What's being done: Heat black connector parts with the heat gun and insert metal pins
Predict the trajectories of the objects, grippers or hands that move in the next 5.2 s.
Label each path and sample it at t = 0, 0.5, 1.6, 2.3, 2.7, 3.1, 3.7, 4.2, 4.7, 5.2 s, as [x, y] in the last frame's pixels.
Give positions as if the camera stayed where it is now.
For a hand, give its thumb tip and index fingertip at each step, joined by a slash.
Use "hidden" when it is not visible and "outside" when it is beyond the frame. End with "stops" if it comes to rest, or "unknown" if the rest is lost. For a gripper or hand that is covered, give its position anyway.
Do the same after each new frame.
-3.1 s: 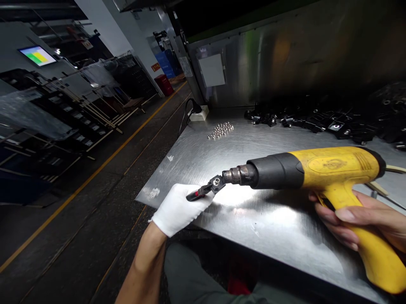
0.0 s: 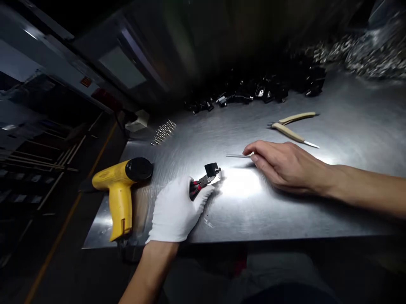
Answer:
red and black handled pliers: [199, 185] [200, 186] [204, 186] [209, 183] [212, 182] [214, 181] [219, 181] [215, 194] [211, 194] [186, 206]
black connector part: [212, 170] [213, 172] [217, 174] [220, 170] [222, 168] [222, 167] [225, 167] [228, 180] [223, 180] [191, 184]
metal hex key: [247, 156] [241, 168] [242, 172] [242, 170] [243, 170] [245, 171] [249, 171] [253, 181] [249, 178] [196, 150]
left hand: [210, 187]/[193, 194] [209, 188]/[193, 194] [212, 190]/[194, 195] [218, 187]/[198, 195] [222, 184]/[204, 197] [226, 183]/[207, 196] [232, 183]/[211, 197] [226, 198]/[205, 205] [220, 197]/[202, 205] [189, 205]/[187, 213]
right hand: [253, 160]/[245, 153] [248, 172]/[241, 172] [246, 174]/[241, 176] [247, 172]/[243, 174] [247, 171]/[247, 175] [250, 171]/[252, 177] [253, 172]/[255, 178] [256, 181]/[254, 185] [255, 180]/[255, 183] [199, 151]/[205, 147]

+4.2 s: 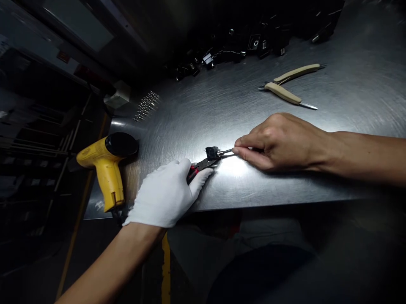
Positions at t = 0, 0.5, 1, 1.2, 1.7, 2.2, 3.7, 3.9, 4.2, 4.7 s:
red and black handled pliers: [198, 167] [194, 168] [165, 180] [160, 179] [163, 179] [163, 171] hidden [188, 201] [177, 189] [194, 194]
black connector part: [213, 153] [207, 153] [168, 157] [159, 158] [161, 158] [164, 148] hidden hidden hidden hidden
black connector part: hidden hidden hidden hidden hidden hidden hidden [264, 34] [196, 153] [204, 175]
metal hex key: [235, 150] [231, 147] [179, 120] [153, 115] [116, 107] [138, 79] [292, 126] stops
left hand: [209, 171]/[188, 179] [203, 170]/[186, 179] [166, 178]/[168, 186] [157, 181]/[161, 185] [161, 181]/[163, 186] [166, 180]/[167, 184] unknown
right hand: [239, 151]/[239, 157] [238, 149]/[239, 154] [181, 124]/[188, 119] [158, 117]/[161, 110] [128, 109]/[126, 100] [156, 71]/[164, 72] [269, 39]/[278, 23] [249, 52]/[253, 37] [211, 160]/[187, 147] [220, 179]/[195, 171]

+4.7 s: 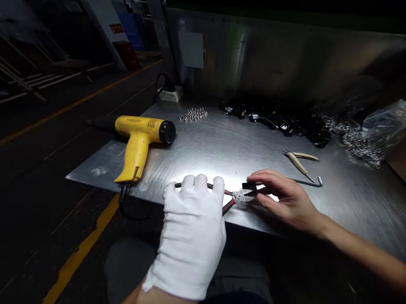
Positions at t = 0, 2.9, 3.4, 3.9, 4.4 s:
yellow heat gun: [140, 132] [140, 132] [140, 132] [141, 138] [265, 139]
red and black handled pliers: [233, 198] [193, 173] [136, 213] outside [139, 182]
black connector part: [249, 187] [211, 154] [151, 184] [1, 231] [154, 161]
left hand: [217, 205]/[217, 190] [195, 180]/[191, 193] [152, 216]/[158, 223] [32, 274]/[57, 276] [153, 181]/[160, 184]

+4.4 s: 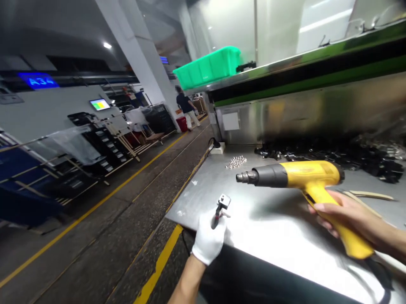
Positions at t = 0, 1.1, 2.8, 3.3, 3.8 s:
yellow heat gun: [311, 177] hidden hidden hidden [315, 185]
red and black handled pliers: [217, 216] [222, 206] [224, 203] stops
black connector part: [224, 201] [230, 198] [233, 194] stops
left hand: [225, 216]/[229, 219] [227, 207]/[228, 211] [227, 207]/[231, 209] stops

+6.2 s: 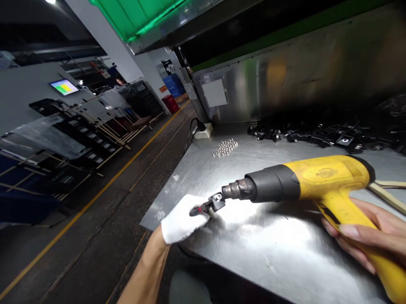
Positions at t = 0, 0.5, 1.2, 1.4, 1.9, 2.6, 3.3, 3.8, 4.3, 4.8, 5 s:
yellow heat gun: [324, 181] [326, 179] [324, 177] [324, 177] [331, 178] stops
red and black handled pliers: [201, 209] [202, 205] [203, 201] [204, 201] [209, 202] [213, 203] [213, 201] [215, 200] [216, 198] stops
black connector part: [217, 201] [219, 196] [218, 195] [220, 194] [213, 184] [219, 185] [219, 183] [220, 182] [222, 180] stops
left hand: [210, 219]/[214, 219] [208, 219]/[216, 218] [207, 216]/[215, 217] [209, 215]/[214, 216] [216, 201]/[215, 211] [215, 205]/[212, 214] [214, 204]/[211, 214] [215, 203]/[212, 212] [216, 202]/[212, 210] stops

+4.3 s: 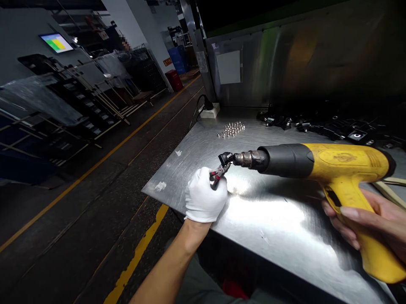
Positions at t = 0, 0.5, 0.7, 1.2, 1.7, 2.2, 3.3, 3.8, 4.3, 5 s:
yellow heat gun: [339, 165] [338, 164] [339, 164] [338, 165] [338, 164] [336, 165] [327, 165] [206, 158] [192, 155] [192, 155]
red and black handled pliers: [218, 174] [219, 173] [219, 173] [218, 173] [217, 172] [216, 178] [205, 183] hidden hidden [272, 202]
black connector part: [226, 158] [226, 157] [226, 157] [226, 157] [225, 156] [225, 163] [211, 167] hidden hidden [294, 195]
metal hex key: hidden hidden hidden hidden hidden hidden outside outside outside [402, 221]
left hand: [217, 178]/[214, 184] [216, 178]/[213, 182] [216, 178]/[213, 182] [216, 178]/[213, 181] [215, 177]/[213, 181] [217, 179]/[215, 188] [208, 185]/[208, 194] unknown
right hand: [341, 211]/[330, 212] [339, 211]/[327, 209] [340, 212]/[328, 210] [340, 213]/[328, 210] [339, 211]/[327, 209] [338, 207]/[328, 207] [328, 208]/[321, 209] [190, 180]/[195, 180] [256, 179]/[261, 169] [392, 217]/[386, 220]

